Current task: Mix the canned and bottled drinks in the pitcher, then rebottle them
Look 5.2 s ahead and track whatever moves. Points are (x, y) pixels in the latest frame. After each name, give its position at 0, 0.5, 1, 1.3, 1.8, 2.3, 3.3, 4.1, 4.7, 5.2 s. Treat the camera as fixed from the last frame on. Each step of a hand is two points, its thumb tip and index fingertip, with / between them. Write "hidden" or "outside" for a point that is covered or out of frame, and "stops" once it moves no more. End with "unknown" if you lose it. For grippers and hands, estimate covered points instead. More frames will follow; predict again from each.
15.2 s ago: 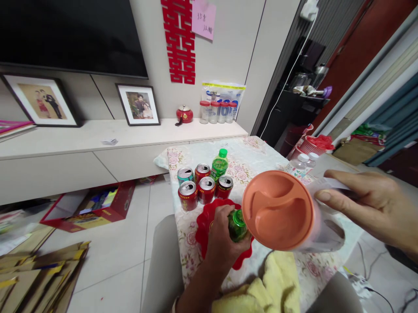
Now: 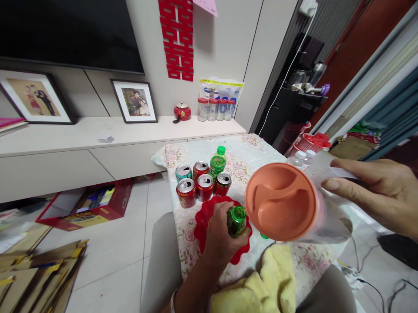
clear pitcher with orange lid: (297, 205) (300, 198) (301, 194) (290, 183) (265, 184) (269, 189) stops
green plastic bottle: (236, 222) (235, 222) (233, 222) (232, 223) (231, 223) (230, 221) (229, 221) (227, 221) stops
green bottle cap: (264, 237) (264, 237) (264, 237) (264, 237) (264, 237) (264, 237) (270, 240) (241, 213) (235, 204) (240, 204)
left hand: (242, 227)/(234, 205) (242, 228)/(234, 205) (242, 227)/(232, 204) (241, 226)/(232, 205) (239, 225)/(230, 205) (243, 225)/(230, 205) (239, 226)/(225, 206) stops

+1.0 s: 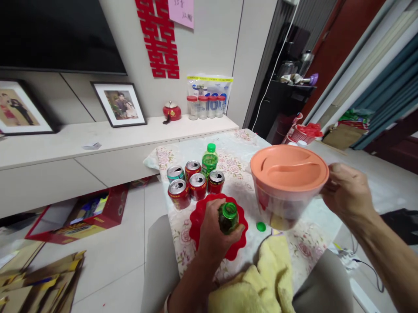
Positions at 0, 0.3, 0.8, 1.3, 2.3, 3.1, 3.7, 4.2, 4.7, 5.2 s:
clear pitcher with orange lid: (285, 186) (278, 175) (257, 178) (262, 183) stops
green plastic bottle: (227, 219) (227, 220) (225, 221) (224, 219) (224, 218) (221, 219) (216, 220) (219, 219) stops
green bottle cap: (261, 227) (261, 227) (261, 227) (261, 227) (267, 233) (233, 210) (227, 201) (231, 201) (231, 203) (229, 214)
left hand: (237, 223)/(225, 202) (235, 222)/(225, 202) (234, 222)/(223, 203) (238, 221)/(223, 202) (234, 223)/(219, 204) (233, 222)/(218, 204) (234, 224)/(215, 201) (235, 224)/(216, 204) (234, 221)/(217, 205) unknown
right hand: (326, 164)/(334, 185) (311, 168)/(312, 186) (277, 173)/(272, 172) (267, 216)/(266, 208) (264, 233)/(261, 223) (235, 214)/(226, 205) (226, 214)/(221, 213) (228, 218)/(223, 212) (226, 221)/(222, 215) (222, 219)/(220, 205)

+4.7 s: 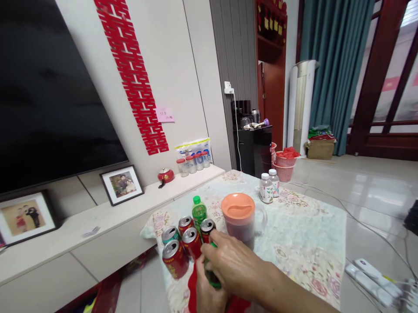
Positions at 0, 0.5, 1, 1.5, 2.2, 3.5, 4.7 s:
green plastic bottle: (212, 275) (214, 273) (216, 271) (216, 271) (216, 269) (218, 268) (221, 267)
green bottle cap: (214, 246) (212, 257) (213, 255) (212, 253) (214, 250) (216, 249) (219, 249)
right hand: (212, 266)/(209, 262) (207, 264)/(205, 251) (207, 264)/(206, 253) (209, 263)/(205, 252) (210, 262)/(200, 252) (210, 259)/(205, 252) (215, 261)/(208, 253)

